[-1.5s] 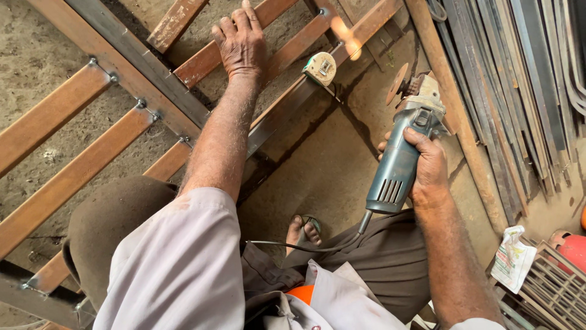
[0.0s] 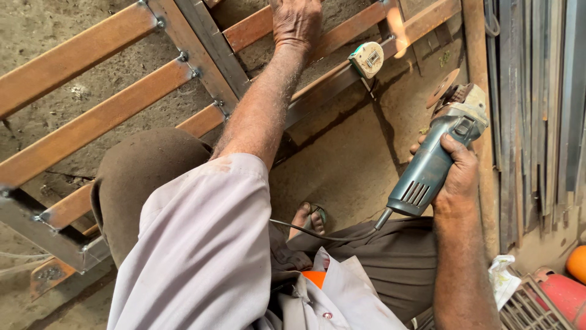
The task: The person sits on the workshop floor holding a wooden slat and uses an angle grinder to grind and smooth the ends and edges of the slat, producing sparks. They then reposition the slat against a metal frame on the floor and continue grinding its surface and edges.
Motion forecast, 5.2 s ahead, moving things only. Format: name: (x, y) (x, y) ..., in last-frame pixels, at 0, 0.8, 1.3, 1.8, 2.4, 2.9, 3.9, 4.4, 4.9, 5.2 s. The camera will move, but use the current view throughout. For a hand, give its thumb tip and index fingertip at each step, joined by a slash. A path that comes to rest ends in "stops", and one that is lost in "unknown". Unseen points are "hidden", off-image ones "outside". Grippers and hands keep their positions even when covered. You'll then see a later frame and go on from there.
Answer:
blue-green angle grinder: (438, 151) (424, 145) (429, 141) (456, 145) (429, 129) (455, 93) (507, 78) (478, 64) (476, 50) (477, 71)
short rust-brown hollow slat: (277, 15) outside outside outside outside outside outside outside stops
left hand: (307, 10)/(309, 2) outside outside (328, 25)/outside (325, 7)/outside (341, 10)/outside outside (346, 7)/outside (348, 10)/outside (350, 11)/outside
right hand: (444, 137)/(436, 127) (434, 132)/(423, 129) (438, 128)/(436, 124) (466, 134)/(454, 127) (420, 129)/(432, 106) (430, 103)/(483, 40) (470, 88)/(535, 15) (443, 77)/outside (440, 64)/outside (443, 85)/(501, 4)

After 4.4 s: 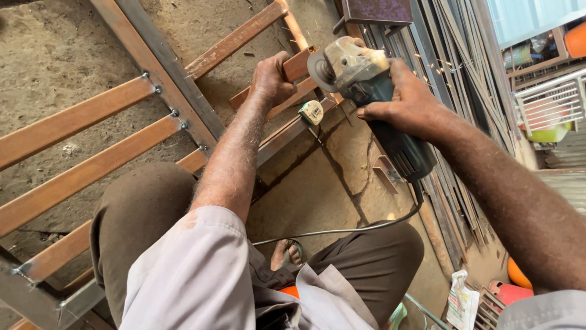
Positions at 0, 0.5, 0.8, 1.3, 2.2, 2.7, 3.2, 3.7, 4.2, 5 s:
blue-green angle grinder: (381, 105) (378, 98) (382, 109) (382, 109) (384, 111) (385, 110) (393, 111) (385, 108) (384, 107) (373, 93)
right hand: (363, 113)/(383, 70) (360, 107)/(378, 61) (365, 119)/(383, 74) (366, 115)/(383, 73) (369, 116)/(387, 77) (368, 120)/(387, 74) (374, 121)/(397, 76) (367, 116)/(388, 73) (366, 117)/(385, 72) (359, 104)/(378, 64)

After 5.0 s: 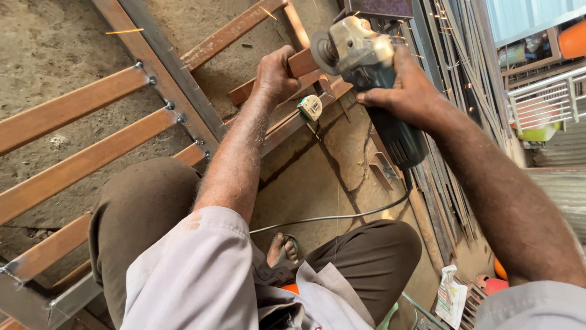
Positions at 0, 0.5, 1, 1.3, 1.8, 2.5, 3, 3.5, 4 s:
blue-green angle grinder: (378, 90) (393, 106) (384, 100) (383, 97) (388, 98) (385, 93) (382, 90) (384, 97) (385, 97)
left hand: (293, 78)/(290, 65) (284, 64)/(281, 54) (287, 67)/(283, 58) (289, 71)/(288, 60) (288, 65)/(284, 56) (292, 72)/(289, 60) (288, 71)/(285, 60) (291, 71)/(285, 59) (288, 67)/(282, 56)
right hand: (364, 101)/(384, 60) (377, 114)/(401, 75) (367, 109)/(389, 62) (367, 109)/(391, 60) (374, 110)/(399, 66) (370, 105)/(393, 58) (367, 100)/(389, 55) (371, 108)/(391, 61) (370, 108)/(393, 61)

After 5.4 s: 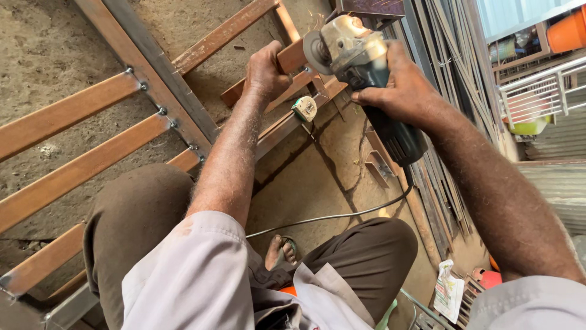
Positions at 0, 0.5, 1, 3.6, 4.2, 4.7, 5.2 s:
blue-green angle grinder: (373, 87) (372, 86) (386, 98) (375, 180) (374, 180) stops
short rust-brown hollow slat: (268, 72) (269, 73) (268, 71) (223, 83) stops
left hand: (284, 73)/(281, 64) (283, 74)/(281, 62) (278, 73)/(274, 59) (251, 72)/(237, 74) (252, 78)/(233, 62) (256, 78)/(239, 71) (251, 73)/(242, 74)
right hand: (359, 98)/(380, 50) (357, 97)/(380, 47) (370, 106)/(393, 64) (375, 175)/(369, 164) (373, 175)/(370, 163) stops

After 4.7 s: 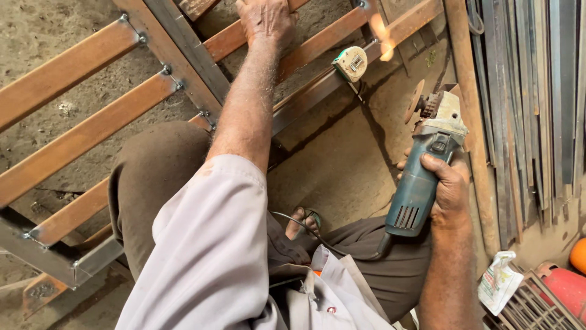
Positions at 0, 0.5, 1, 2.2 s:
left hand: (298, 14)/(277, 4) (292, 8)/(281, 9) (294, 11)/outside (300, 12)/(287, 8)

